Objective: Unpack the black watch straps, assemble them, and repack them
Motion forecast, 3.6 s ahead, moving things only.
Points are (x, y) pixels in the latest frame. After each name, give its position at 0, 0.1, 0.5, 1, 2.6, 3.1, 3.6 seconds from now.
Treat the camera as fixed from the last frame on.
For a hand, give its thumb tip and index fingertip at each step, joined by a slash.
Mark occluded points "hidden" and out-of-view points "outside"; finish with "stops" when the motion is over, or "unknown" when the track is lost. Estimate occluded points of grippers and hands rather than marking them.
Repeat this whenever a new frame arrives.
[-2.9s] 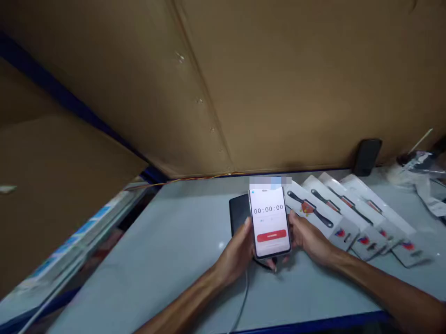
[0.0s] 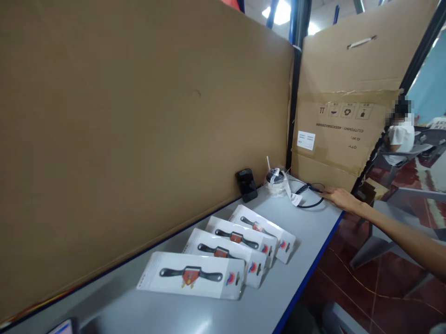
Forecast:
black neckband earphones: (309, 195) (311, 190) (290, 213) hidden hidden hidden hidden
right hand: (324, 197)/(318, 198) (324, 186)/(319, 185) unknown

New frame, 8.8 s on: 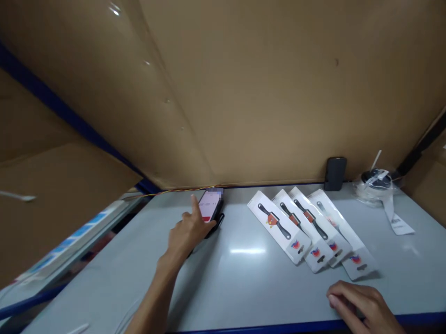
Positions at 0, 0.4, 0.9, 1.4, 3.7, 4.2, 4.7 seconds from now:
smartphone with lit timer screen: (209, 205) (204, 214) (204, 214) (204, 214) (210, 202) (199, 201) (192, 213)
black power bank: (215, 223) (217, 227) (217, 227) (217, 227) (216, 218) (204, 220) (204, 224)
white printed backing card: (275, 223) (275, 223) (291, 230) (289, 238) (293, 239) stops
black watch strap piece: (274, 220) (274, 220) (291, 229) (287, 233) stops
left hand: (214, 216)/(191, 197) (254, 224)/(247, 202) (282, 247)/(291, 226) (269, 250)/(286, 230) (217, 214)/(191, 193) (210, 212)/(185, 193) (266, 239)/(280, 212)
right hand: (329, 298)/(331, 311) (309, 242)/(305, 236) (323, 249)/(328, 260) (352, 209)/(352, 204) unknown

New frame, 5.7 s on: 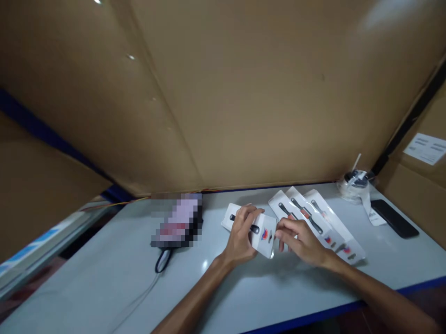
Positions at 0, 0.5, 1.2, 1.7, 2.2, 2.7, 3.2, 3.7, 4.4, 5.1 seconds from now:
white printed backing card: (249, 227) (245, 233) (243, 243) (275, 218) (282, 218) (289, 217) (309, 209) (299, 216) (286, 222) (267, 229)
clear plastic blister tray: (249, 227) (245, 234) (237, 246) (254, 227) (252, 232) (267, 227) (270, 230) (266, 239) (277, 235) (262, 252)
black watch strap piece: (245, 224) (242, 233) (236, 243) hidden hidden hidden (273, 228) (263, 236) (277, 234) (262, 249)
packaged black watch strap: (289, 212) (289, 212) (289, 212) (289, 212) (289, 212) (289, 212) (289, 212) (289, 212) (289, 212) (305, 238)
left hand: (263, 231)/(265, 212) (263, 236)/(270, 211) (267, 241)/(272, 215) (267, 235)/(268, 206) (268, 233)/(263, 218) (274, 237)/(274, 206) (260, 224)/(261, 218) (261, 239)/(257, 237) (250, 248)/(242, 246) (231, 251)/(229, 247)
right hand: (273, 232)/(277, 238) (287, 221)/(290, 227) (281, 228)/(286, 234) (303, 204)/(308, 208) unknown

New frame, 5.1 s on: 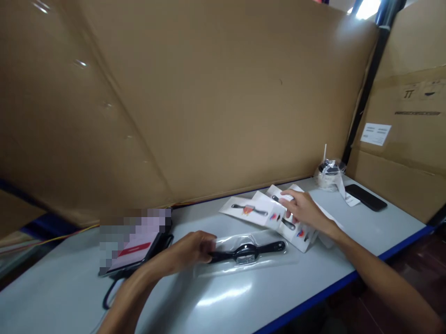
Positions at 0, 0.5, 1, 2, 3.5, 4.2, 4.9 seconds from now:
clear plastic blister tray: (245, 255) (242, 256) (242, 255) (251, 248) (250, 238) (210, 226) (205, 218)
black watch strap piece: (245, 252) (242, 255) (242, 253) (248, 245) (246, 235) (278, 218) (272, 220)
packaged black watch strap: (282, 220) (275, 217) (301, 211) (312, 208) stops
packaged black watch strap: (286, 201) (282, 200) (299, 192) (316, 197) stops
packaged black watch strap: (317, 213) (318, 208) (316, 193) (339, 200) stops
left hand: (207, 261)/(206, 257) (207, 260)/(204, 254) (209, 259)/(204, 253) (224, 219)/(220, 218) unknown
right hand: (280, 199)/(279, 197) (277, 220)/(286, 210) (303, 211)/(310, 211) (256, 255)/(260, 249) (248, 219)/(247, 234) (269, 201)/(267, 211) (271, 198)/(264, 210)

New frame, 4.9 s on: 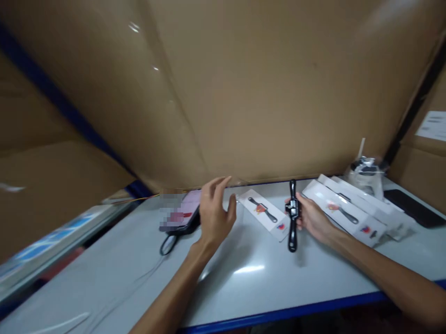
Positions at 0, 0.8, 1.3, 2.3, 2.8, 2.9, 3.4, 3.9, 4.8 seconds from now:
white printed backing card: (263, 212) (267, 214) (256, 222) (248, 211) stops
clear plastic blister tray: (233, 199) (222, 211) stops
black watch strap piece: (293, 212) (250, 195) (240, 190) (273, 208) (278, 210) (278, 212) (281, 215) stops
left hand: (239, 195)/(237, 179) (256, 195)/(257, 210) (245, 188)/(246, 204) (275, 215)/(270, 227) (268, 226)/(268, 230) (269, 228)/(269, 231) (272, 238)/(276, 236) (278, 221)/(275, 238) (282, 219)/(273, 236)
right hand: (294, 191)/(287, 202) (282, 224)/(280, 213) (260, 248)/(254, 238) (290, 199)/(289, 206) (274, 211)/(274, 226) (274, 213)/(275, 226) (275, 214)/(277, 227) (285, 217)/(275, 219) (288, 217)/(278, 222)

